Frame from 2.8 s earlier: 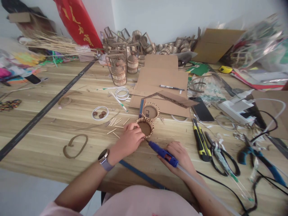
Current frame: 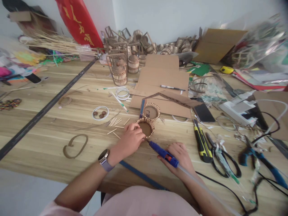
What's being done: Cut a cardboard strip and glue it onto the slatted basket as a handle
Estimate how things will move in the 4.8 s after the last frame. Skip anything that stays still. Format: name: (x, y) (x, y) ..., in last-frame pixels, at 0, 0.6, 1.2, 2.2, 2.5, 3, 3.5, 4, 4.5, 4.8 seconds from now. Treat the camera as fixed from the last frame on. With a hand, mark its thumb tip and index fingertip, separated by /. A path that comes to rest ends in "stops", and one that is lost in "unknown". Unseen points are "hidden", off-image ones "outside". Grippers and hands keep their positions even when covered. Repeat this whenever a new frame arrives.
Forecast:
right hand: (160, 153)/(166, 157) (163, 153)/(163, 157) (162, 152)/(164, 157) (165, 151)/(165, 157) (164, 151)/(165, 156) (163, 152)/(164, 156) (165, 151)/(166, 156) (165, 152)/(166, 156) (163, 155)/(165, 156) (162, 154)/(165, 157)

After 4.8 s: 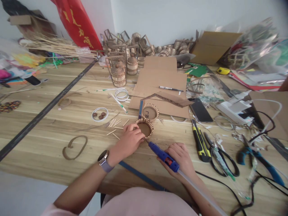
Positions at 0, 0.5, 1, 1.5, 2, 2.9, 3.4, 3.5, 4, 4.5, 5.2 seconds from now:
blue hot glue gun: (165, 157) (165, 157) (165, 157) (165, 157) (183, 138) (180, 133) stops
long blue-backed cardboard strip: (144, 177) (144, 177) (144, 177) (144, 177) (144, 177) (226, 172) (222, 140) (218, 148) (209, 139) (206, 119) (203, 98)
left hand: (143, 139)/(144, 139) (143, 139)/(144, 140) (143, 140)/(144, 139) (143, 139)/(145, 139) (143, 140)/(147, 136) (150, 169)/(151, 165) (149, 159)/(149, 159) (148, 158)/(150, 156) (144, 145)/(147, 137) (145, 144)/(144, 142) (148, 142)/(146, 142)
right hand: (161, 154)/(164, 157) (162, 154)/(165, 157) (162, 154)/(166, 157) (164, 153)/(167, 157) (175, 138)/(174, 142) (202, 159)/(196, 155) (163, 156)/(163, 154) (159, 154)/(157, 156) (153, 142)/(149, 144) (151, 139)/(146, 141) (150, 137)/(146, 138)

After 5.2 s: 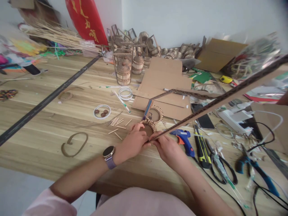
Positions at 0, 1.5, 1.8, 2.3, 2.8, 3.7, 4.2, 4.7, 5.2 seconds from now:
long blue-backed cardboard strip: (212, 106) (208, 98) (218, 111) (219, 116) (235, 128) (209, 120) (221, 123) (223, 124) (230, 124)
round slatted basket with a cardboard strip attached: (148, 130) (149, 134) (152, 138) (158, 144) (159, 145) (159, 143) (162, 144) stops
left hand: (151, 144)/(148, 143) (157, 147)/(154, 146) (162, 148)/(160, 148) (154, 126)/(154, 113) (157, 119)/(166, 117) (159, 121)/(168, 124) stops
right hand: (154, 140)/(149, 140) (160, 143)/(156, 147) (165, 148)/(161, 145) (168, 148)/(165, 140) (183, 145)/(182, 137) (176, 142)/(177, 133) (189, 142)/(196, 129) (188, 138)/(188, 130) (190, 139)/(188, 131)

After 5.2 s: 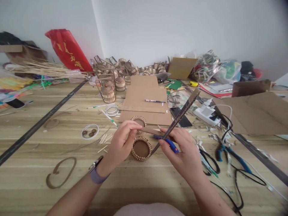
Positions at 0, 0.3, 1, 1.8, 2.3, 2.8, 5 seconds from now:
long blue-backed cardboard strip: (176, 121) (178, 119) (173, 109) (171, 112) (171, 112) (172, 113) (156, 126)
left hand: (135, 129)/(142, 129) (137, 130)/(142, 126) (133, 136)/(134, 128) (149, 134)/(152, 130) (148, 128)/(150, 126) (152, 139)/(154, 135) unknown
right hand: (161, 138)/(159, 132) (162, 138)/(159, 131) (160, 131)/(154, 125) (159, 135)/(153, 129) (160, 133)/(153, 122) (161, 135)/(155, 123) (164, 133)/(159, 131)

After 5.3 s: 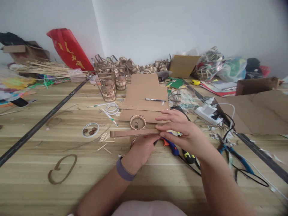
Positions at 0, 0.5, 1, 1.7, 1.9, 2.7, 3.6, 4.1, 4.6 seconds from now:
left hand: (161, 130)/(167, 126) (159, 174)/(165, 170) (144, 138)/(145, 136) (139, 132)/(143, 132) (140, 133)/(143, 133) (143, 136)/(142, 133) (135, 141)/(137, 138) (134, 138)/(138, 141) (133, 142)/(140, 138)
right hand: (160, 132)/(155, 130) (161, 133)/(154, 131) (158, 134)/(151, 131) (157, 134)/(150, 131) (156, 135)/(150, 130) (156, 134)/(150, 130) (156, 133)/(150, 131) (189, 135)/(184, 133) (202, 155)/(202, 156)

